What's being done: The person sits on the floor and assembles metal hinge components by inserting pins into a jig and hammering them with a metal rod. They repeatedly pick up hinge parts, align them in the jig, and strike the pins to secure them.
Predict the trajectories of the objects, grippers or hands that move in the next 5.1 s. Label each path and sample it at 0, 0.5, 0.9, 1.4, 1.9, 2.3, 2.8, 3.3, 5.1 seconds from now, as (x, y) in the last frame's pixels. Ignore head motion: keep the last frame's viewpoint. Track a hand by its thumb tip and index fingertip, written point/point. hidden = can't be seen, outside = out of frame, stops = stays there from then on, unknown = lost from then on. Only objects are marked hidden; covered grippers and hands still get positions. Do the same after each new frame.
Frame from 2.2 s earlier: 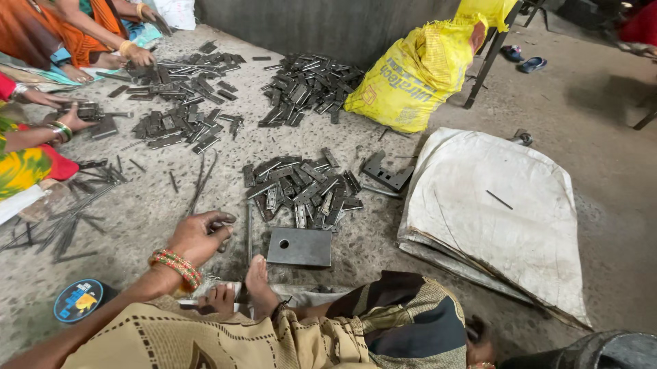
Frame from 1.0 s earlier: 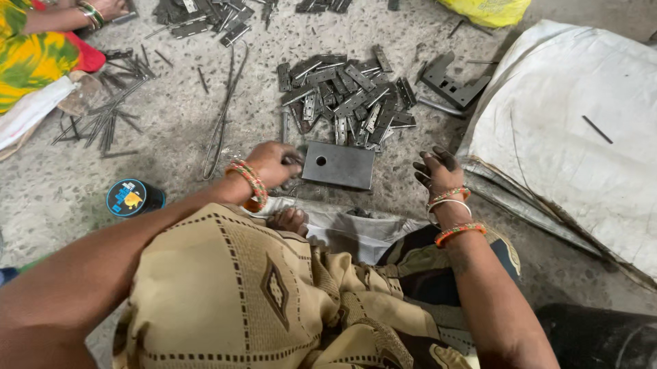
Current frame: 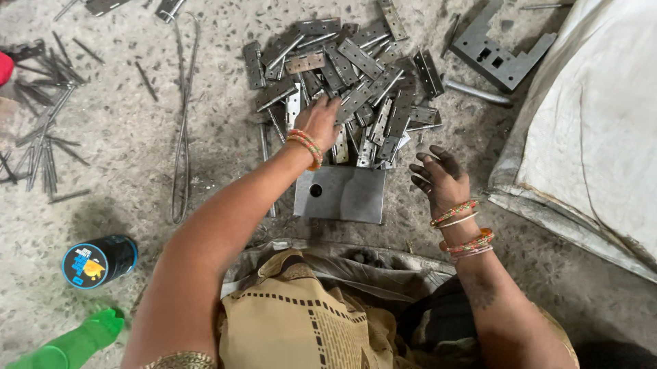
stack of steel hinges: (352, 100) (324, 131) (297, 127) (387, 186) (399, 176) (402, 177) (313, 121) (296, 143) (431, 176)
left hand: (336, 128)/(336, 98) (318, 142)/(320, 133) (302, 160)/(292, 148) (368, 206)/(364, 192) (387, 189)/(379, 181) (385, 186)/(380, 179) (318, 152)/(314, 150) (300, 164)/(297, 168) (269, 105)/(268, 90)
right hand: (428, 159)/(431, 147) (409, 168)/(412, 155) (395, 175)/(397, 163) (386, 178)/(384, 173) (414, 166)/(400, 159) (415, 167)/(404, 163) (417, 159)/(402, 156) (420, 159)/(405, 156) (423, 167)/(424, 155)

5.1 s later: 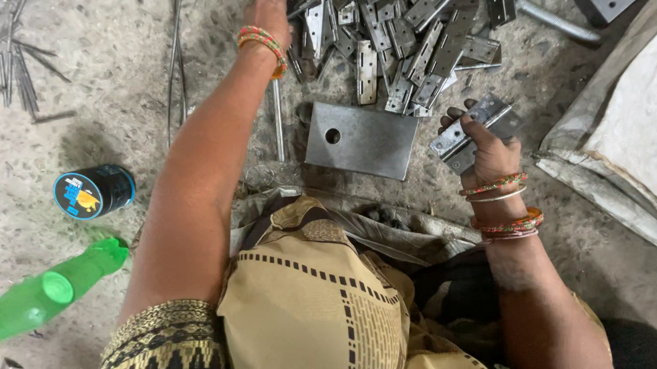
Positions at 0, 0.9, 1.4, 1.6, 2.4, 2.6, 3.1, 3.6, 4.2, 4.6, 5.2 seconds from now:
stack of steel hinges: (474, 131) (451, 136) (433, 139) (418, 148) (423, 147) (428, 145) (457, 129) (478, 127) (469, 129) (466, 127) (469, 124)
grey steel hinge with pin: (299, 6) (324, 77) (321, 100) (366, 113) (391, 132) (395, 134) hidden hidden hidden hidden hidden
pale steel hinge with pin: (366, 72) (366, 72) (366, 72) (366, 72) (366, 72) (366, 72) (366, 72) (366, 72) (366, 72) (335, 69) (336, 32)
left hand: (285, 20)/outside (321, 104)/(309, 89) (315, 122)/(306, 101) (354, 131)/(344, 113) (384, 136)/(384, 120) (386, 129)/(395, 115) (370, 94)/(370, 85) (359, 73)/(355, 31) (364, 77)/(369, 26) (335, 82)/(321, 47) (317, 56)/(305, 47)
right hand: (466, 119)/(470, 104) (439, 127)/(441, 117) (423, 129)/(426, 116) (406, 135)/(411, 123) (403, 145)/(409, 129) (413, 136)/(416, 117) (451, 110)/(454, 100) (475, 107)/(482, 95) (464, 109)/(470, 99) (462, 109)/(467, 99) (467, 105)/(470, 97)

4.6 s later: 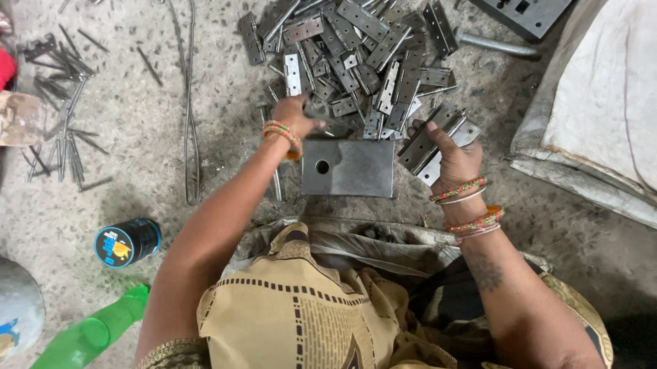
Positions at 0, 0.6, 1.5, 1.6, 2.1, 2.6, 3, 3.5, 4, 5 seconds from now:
stack of steel hinges: (438, 144) (441, 140) (435, 140) (434, 142) (435, 142) (435, 142) (435, 143) (428, 145) (412, 156) (418, 144)
pale steel hinge with pin: (316, 113) (303, 85) (311, 125) (316, 141) (323, 142) (305, 119) (301, 110) (317, 131) (380, 141) hidden
left hand: (323, 123)/(308, 97) (300, 105)/(290, 100) (311, 150)/(303, 139) (314, 159)/(305, 148) (318, 136)/(312, 153) (308, 132)/(309, 127) (301, 134)/(304, 132) (324, 150)/(326, 157) (378, 169)/(371, 158) (342, 131)/(330, 125)
right hand: (430, 128)/(434, 120) (434, 124)/(436, 118) (430, 128)/(432, 122) (429, 127)/(433, 120) (427, 127)/(432, 118) (431, 126)/(437, 117) (429, 128)/(431, 118) (426, 123)/(430, 124) (395, 149)/(401, 136) (419, 130)/(422, 122)

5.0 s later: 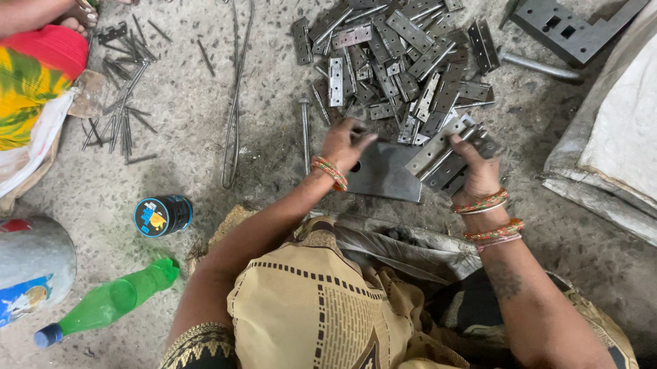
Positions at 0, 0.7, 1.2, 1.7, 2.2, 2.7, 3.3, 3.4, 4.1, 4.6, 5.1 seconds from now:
stack of steel hinges: (452, 154) (463, 150) (478, 145) (474, 148) (469, 150) (467, 151) (464, 151) (467, 152) (466, 152) (444, 157) (441, 159)
shiny steel hinge with pin: (336, 82) (329, 105) (344, 108) (343, 123) (354, 137) (363, 105) (356, 148) (360, 119) (355, 151) (408, 122) (432, 140)
left hand: (376, 136)/(364, 129) (328, 119)/(320, 110) (344, 125)/(334, 117) (342, 148)/(334, 136) (351, 139)/(341, 141) (354, 117)/(360, 131) (350, 148)/(343, 155) (346, 138)/(344, 139) (349, 160)/(339, 165) (387, 138)/(375, 143) (403, 161)/(394, 163)
right hand: (454, 140)/(458, 133) (466, 136)/(472, 127) (483, 132)/(489, 127) (474, 134)/(481, 127) (469, 137)/(478, 131) (468, 138)/(477, 131) (464, 140)/(474, 134) (466, 139)/(474, 133) (464, 139)/(475, 132) (446, 140)/(449, 135) (427, 149)/(437, 139)

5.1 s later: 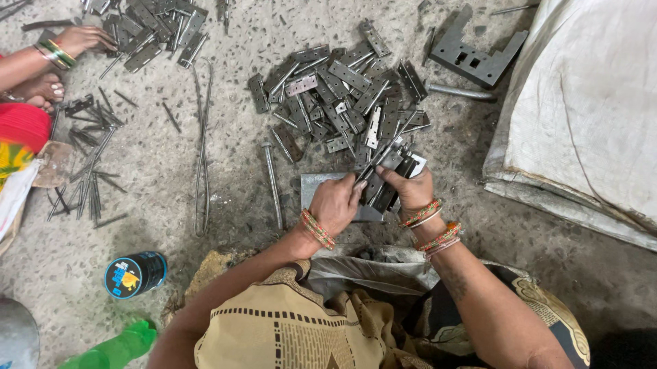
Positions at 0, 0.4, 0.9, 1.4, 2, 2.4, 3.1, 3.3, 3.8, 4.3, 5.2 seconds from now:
long steel bolt: (273, 186) (273, 186) (273, 186) (273, 186) (273, 186) (273, 186) (273, 186) (270, 186) (251, 176) (334, 193) (326, 180)
stack of steel hinges: (394, 177) (385, 181) (373, 164) (389, 175) (371, 186) (371, 189) (366, 185) stops
left hand: (361, 184)/(355, 187) (357, 192)/(362, 189) (347, 162)/(349, 161) (377, 182)/(369, 150) (363, 147)/(381, 115) (379, 168)/(380, 113) (283, 199)/(275, 186) (291, 206)/(272, 189) (262, 179)/(262, 187) (319, 224)/(316, 215) (312, 219)/(308, 204)
right hand: (380, 170)/(387, 161) (379, 179)/(384, 163) (392, 157)/(393, 153) (384, 160)/(390, 149) (354, 191)/(360, 167) (360, 187)/(365, 167) (345, 193)/(348, 169) (346, 191)/(349, 166) stops

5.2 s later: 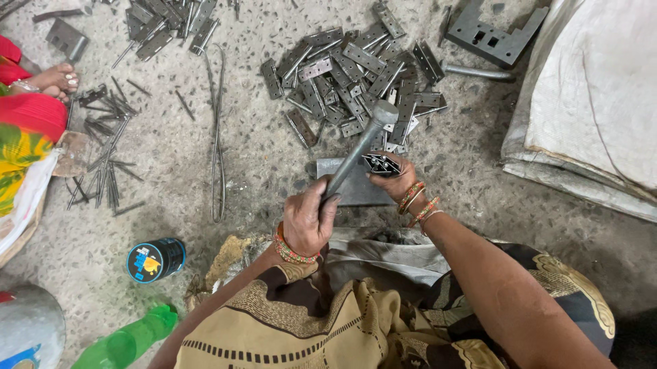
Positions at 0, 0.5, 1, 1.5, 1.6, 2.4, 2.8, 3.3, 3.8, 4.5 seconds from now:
long steel bolt: (357, 152) (349, 143) (359, 149) (347, 142) (362, 160) (362, 165) (354, 167) (361, 172) (357, 164) (380, 168)
left hand: (333, 199)/(329, 184) (329, 194)/(325, 177) (338, 195)/(332, 179) (332, 191)/(328, 179) (343, 192)/(339, 178) (342, 195)/(340, 180) (338, 191)/(337, 179) (344, 197)/(342, 183) (341, 191)/(338, 180) (358, 197)/(356, 182)

